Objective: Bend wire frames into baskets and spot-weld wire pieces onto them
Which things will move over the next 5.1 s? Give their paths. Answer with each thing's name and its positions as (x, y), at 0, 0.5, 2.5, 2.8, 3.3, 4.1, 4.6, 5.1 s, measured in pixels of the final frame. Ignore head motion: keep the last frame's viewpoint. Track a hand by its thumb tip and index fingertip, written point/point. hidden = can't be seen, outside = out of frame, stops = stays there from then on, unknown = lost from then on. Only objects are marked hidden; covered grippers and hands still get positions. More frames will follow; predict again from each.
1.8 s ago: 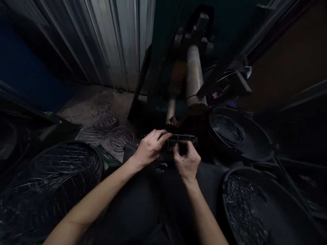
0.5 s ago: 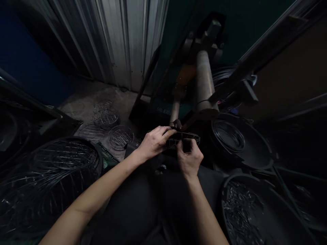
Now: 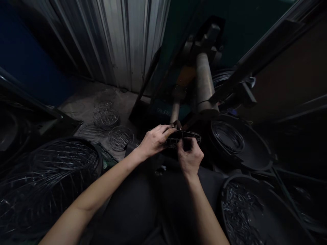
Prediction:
round wire basket: (180, 138) (180, 137) (176, 175) (181, 169) (179, 155) (181, 141) (179, 138) (178, 139)
short wire piece: hidden hidden hidden hidden (187, 156) (183, 139) (182, 136) (182, 137)
left hand: (166, 142)/(176, 131) (167, 139)/(176, 130) (158, 174)/(162, 155) (169, 172)/(179, 154) (169, 160)/(178, 147) (169, 147)/(176, 134) (169, 145)/(174, 131) (169, 144)/(174, 131)

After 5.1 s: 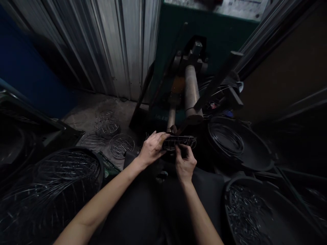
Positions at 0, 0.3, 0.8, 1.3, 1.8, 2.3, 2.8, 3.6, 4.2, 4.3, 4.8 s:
round wire basket: (175, 143) (175, 143) (174, 140) (177, 152) (171, 178) (176, 176) (179, 161) (174, 149) (173, 143) (172, 142) (176, 149)
short wire piece: hidden hidden hidden hidden hidden hidden (199, 172) (177, 147) (177, 141) (176, 140) hidden
left hand: (166, 149)/(170, 136) (166, 149)/(169, 136) (166, 146)/(169, 134) (166, 156)/(171, 141) (161, 188)/(155, 160) (160, 178)/(166, 160) (169, 166)/(177, 151) (163, 154)/(168, 139) (165, 147)/(168, 134) (165, 147)/(168, 134) (164, 151)/(168, 138)
right hand: (176, 146)/(177, 147) (176, 147)/(176, 147) (176, 144)/(177, 145) (222, 182)/(224, 176) (235, 237)/(237, 244) (261, 238)/(263, 240) (201, 180)/(200, 180) (176, 152)/(176, 152) (176, 146)/(175, 146) (176, 146)/(175, 146) (211, 173)/(214, 166)

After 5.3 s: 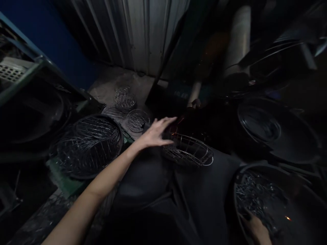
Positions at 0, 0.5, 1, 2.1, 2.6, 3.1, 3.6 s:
round wire basket: (187, 149) (193, 149) (189, 149) (177, 168) (177, 172) (176, 171) (174, 171)
left hand: (176, 147)/(182, 124) (179, 152)/(186, 129) (178, 126)/(178, 126) (148, 169)/(150, 164) (141, 171)/(136, 152) stops
right hand: (239, 210)/(242, 215) (253, 211)/(252, 211) (231, 157)/(225, 153) (210, 164)/(209, 154) (202, 157)/(194, 146) (220, 178)/(211, 154) (212, 180)/(202, 156)

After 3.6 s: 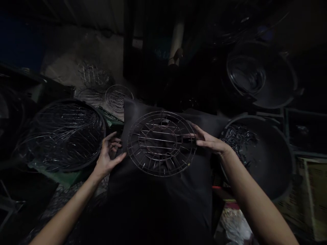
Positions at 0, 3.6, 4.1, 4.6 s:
round wire basket: (161, 143) (237, 73) (232, 69) (233, 74)
left hand: (126, 152)/(116, 133) (155, 21)/(177, 42) (158, 30)/(175, 42) (166, 28)/(180, 44)
right hand: (198, 142)/(188, 122) (316, 55)/(285, 55) unknown

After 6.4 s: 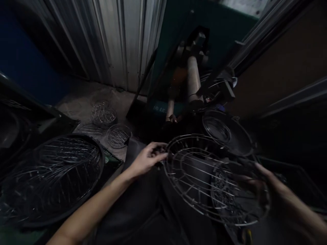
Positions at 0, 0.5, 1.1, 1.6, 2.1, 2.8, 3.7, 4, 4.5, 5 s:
round wire basket: (214, 179) (166, 126) (179, 112) (168, 124) (163, 125) (163, 125) (165, 127) (166, 126) (170, 131) (174, 175)
left hand: (168, 152)/(168, 145) (161, 74)/(151, 66) (188, 52)/(177, 49) (144, 101)/(147, 85) (132, 107)/(131, 94) (130, 110)/(129, 98) (132, 113)/(129, 97) (137, 112)/(131, 99) (160, 108)/(158, 88) (183, 158)/(168, 146)

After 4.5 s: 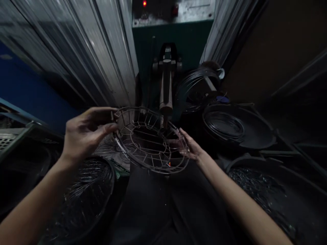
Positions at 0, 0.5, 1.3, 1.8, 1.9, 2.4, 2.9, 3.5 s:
round wire basket: (151, 140) (166, 182) (168, 198) (166, 199) (166, 202) (168, 204) (157, 212) (157, 212)
left hand: (123, 127)/(118, 113) (156, 164)/(146, 154) (168, 212)/(171, 211) (174, 232)/(174, 232) (174, 238)/(174, 237) outside outside (167, 242)/(170, 239)
right hand: (180, 130)/(170, 130) (191, 174)/(190, 164) (170, 191)/(169, 188) (173, 210)/(172, 208) (174, 216)/(173, 212) (173, 223)/(175, 220) (164, 229)/(173, 221) (167, 215)/(173, 207)

